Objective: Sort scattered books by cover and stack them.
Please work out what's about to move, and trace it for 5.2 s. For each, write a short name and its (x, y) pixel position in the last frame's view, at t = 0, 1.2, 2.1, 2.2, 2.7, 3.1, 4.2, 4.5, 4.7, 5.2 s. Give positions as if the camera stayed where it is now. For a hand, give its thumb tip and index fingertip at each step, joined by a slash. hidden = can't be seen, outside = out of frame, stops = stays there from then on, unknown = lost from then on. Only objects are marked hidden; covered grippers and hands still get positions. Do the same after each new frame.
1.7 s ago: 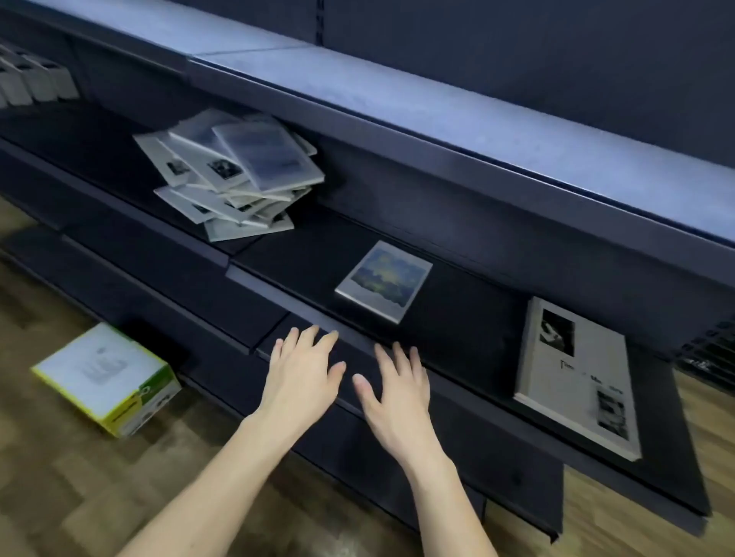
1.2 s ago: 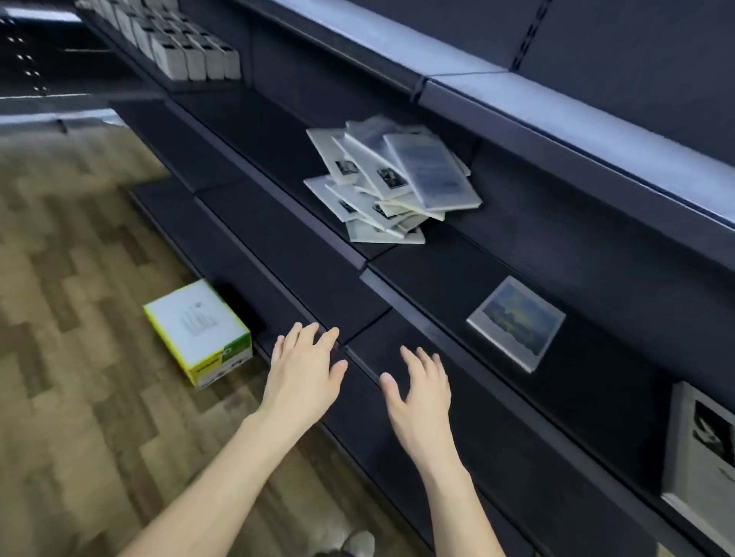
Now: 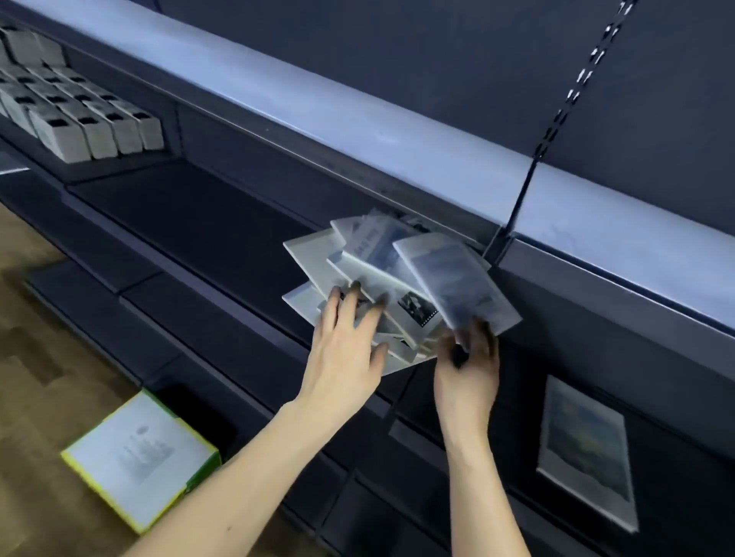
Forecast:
small blue Weather notebook: (457, 284) (484, 314) (434, 299) (430, 300) (442, 306) (399, 298) (388, 301) (385, 300) (380, 302) (373, 302)
small frosted blue notebook: (385, 249) (402, 252) (366, 256) (362, 255) (375, 275) (357, 257) hidden hidden hidden hidden
left hand: (382, 345)/(381, 300) (400, 298)/(392, 262) (322, 280)/(349, 268) (337, 288)/(349, 277) (349, 276)/(337, 243) (358, 281)/(356, 273) (352, 296)/(355, 272) (353, 297)/(357, 279) (351, 302)/(351, 280) (336, 340)/(335, 272)
right hand: (446, 333)/(467, 316) (491, 350)/(505, 334) (455, 332)/(464, 318) (455, 331)/(462, 316) (460, 343)/(469, 330) (416, 332)/(430, 318) (392, 350)/(415, 326) (387, 352)/(415, 327) (382, 358)/(411, 330) (371, 361)/(406, 335)

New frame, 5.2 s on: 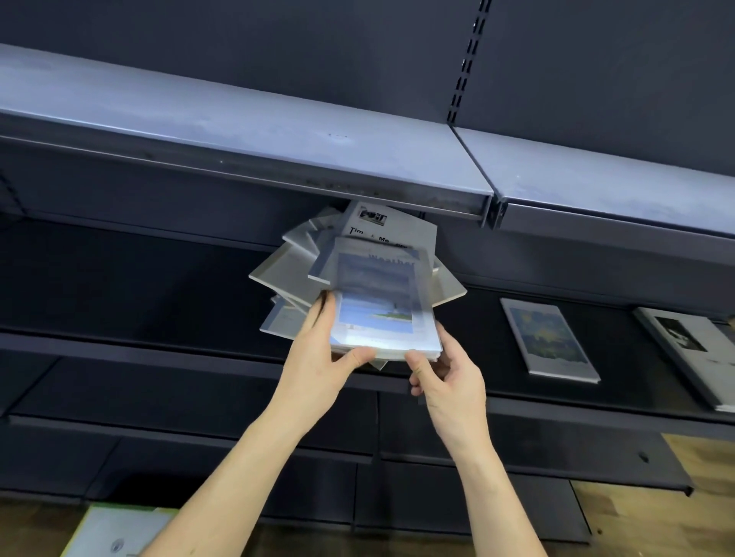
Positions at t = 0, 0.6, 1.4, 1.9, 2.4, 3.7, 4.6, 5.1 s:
small blue Weather notebook: (382, 299) (379, 299) (483, 321) (572, 345) (579, 359) (553, 334) stops
left hand: (375, 347)/(347, 286) (349, 315)/(324, 287) (452, 343)/(441, 303) (554, 355)/(545, 330) (566, 372)/(544, 351) (541, 349)/(525, 326) (540, 352)/(522, 328) (477, 342)/(462, 319)
right hand: (410, 351)/(427, 316) (422, 337)/(412, 324) (526, 374)/(515, 347) (621, 388)/(613, 381) (632, 393)/(620, 387) (592, 360)/(591, 353) (574, 341)/(572, 314) (504, 325)/(501, 296)

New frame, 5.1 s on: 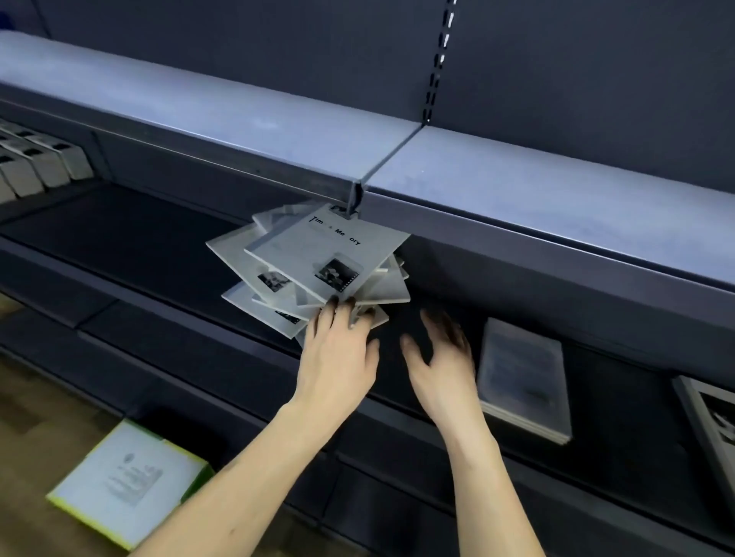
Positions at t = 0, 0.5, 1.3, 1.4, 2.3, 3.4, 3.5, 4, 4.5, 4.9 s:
large Time & Memory notebook with corner photos: (328, 250) (328, 250) (329, 249) (330, 252) (336, 271) (488, 342) (509, 356) (638, 463) outside outside
left hand: (371, 343)/(367, 318) (302, 309)/(299, 282) (285, 270)/(267, 244) (287, 275)/(263, 243) (237, 261)/(243, 256) (383, 314)/(388, 280) (404, 326)/(410, 293) (525, 418)/(528, 374) (638, 518)/(632, 464) (680, 505)/(672, 455)
right hand: (405, 333)/(424, 305) (335, 299)/(345, 277) (332, 281)/(332, 288) (335, 280)/(342, 289) (362, 295)/(367, 273) (528, 398)/(548, 377) (554, 418)/(569, 394) outside outside outside

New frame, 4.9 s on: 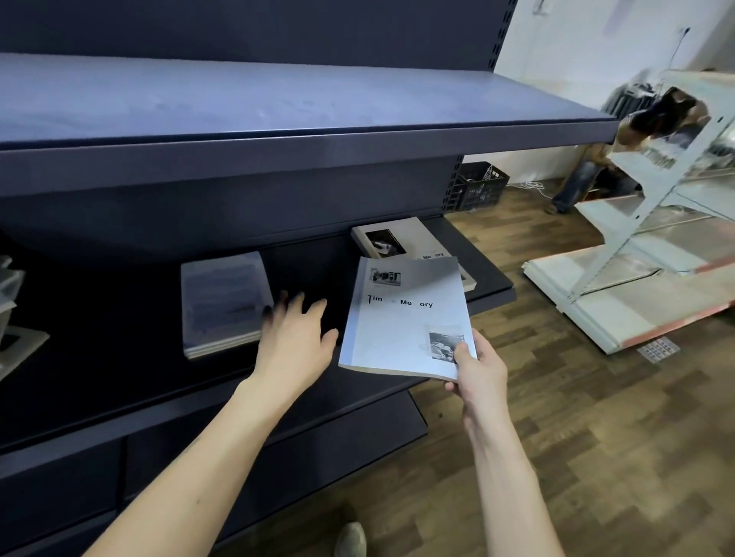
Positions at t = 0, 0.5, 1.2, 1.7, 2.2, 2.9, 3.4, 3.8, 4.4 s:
large Time & Memory notebook with corner photos: (408, 317) (417, 288) (414, 267) (407, 264) (409, 257) stops
left hand: (332, 324)/(322, 292) (366, 289)/(353, 269) (388, 288)/(370, 271) (395, 284)/(374, 269) (399, 283)/(376, 269) (344, 306)/(318, 289) (176, 416)/(127, 398) outside outside
right hand: (460, 346)/(458, 325) (462, 295)/(463, 285) (460, 277)/(471, 262) (453, 277)/(469, 268) (452, 276)/(469, 277) (378, 284)/(375, 265) (228, 389)/(215, 354) (74, 505)/(52, 467) outside

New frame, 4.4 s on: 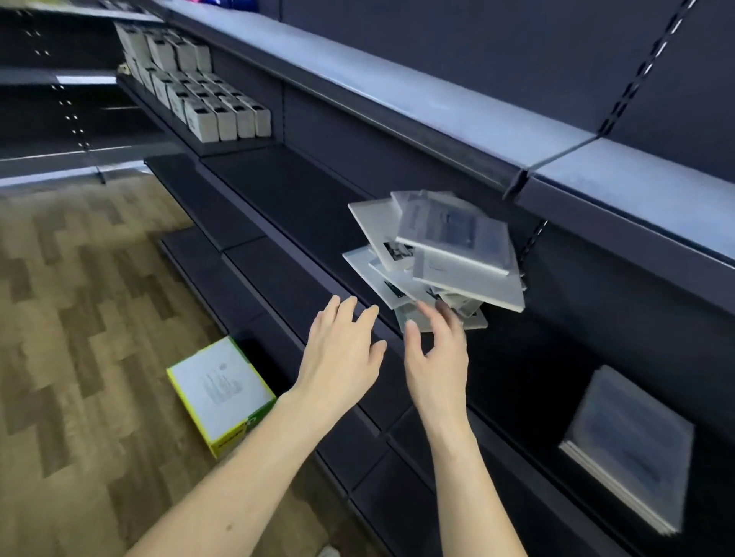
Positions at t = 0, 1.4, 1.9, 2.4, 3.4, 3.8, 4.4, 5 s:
small blue Moment notebook: (455, 231) (444, 220) (435, 211) (447, 255) (542, 364) (624, 446) (656, 509) (637, 464)
left hand: (383, 333)/(374, 295) (372, 243)/(387, 227) (373, 241)/(380, 230) (372, 241)/(399, 224) (460, 310)/(497, 290) (524, 382)/(555, 364) (554, 454)/(576, 428) (569, 423)/(584, 402)
right hand: (412, 321)/(415, 298) (402, 222)/(466, 239) (431, 245)/(434, 228) (450, 281)/(461, 280) (564, 414)/(592, 403) (665, 521)/(686, 507) outside (684, 524)/(701, 498)

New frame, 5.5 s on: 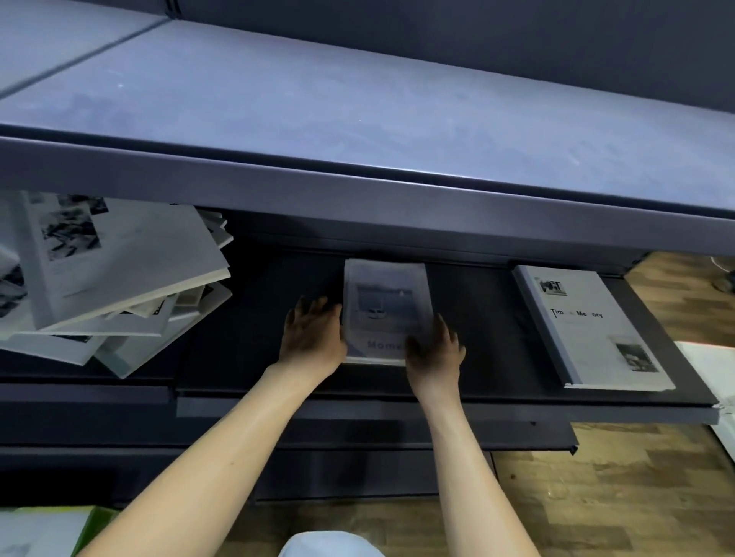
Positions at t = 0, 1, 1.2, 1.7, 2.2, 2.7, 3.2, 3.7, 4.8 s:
large Time & Memory notebook with photo collage: (118, 253) (118, 253) (118, 253) (118, 253) (118, 253) (130, 237) (132, 258) (160, 271) (425, 378)
left hand: (339, 326)/(339, 303) (332, 319)/(326, 285) (318, 325)/(309, 284) (197, 385)/(170, 340) (118, 361)/(73, 317) (9, 317)/outside outside outside (290, 375)/(299, 325)
right hand: (411, 336)/(438, 312) (380, 324)/(402, 294) (355, 318)/(370, 288) (246, 341)/(262, 300) (197, 304)/(229, 261) (141, 277)/(182, 278) (123, 316)/(135, 292) (164, 324)/(175, 284) (459, 469)/(467, 417)

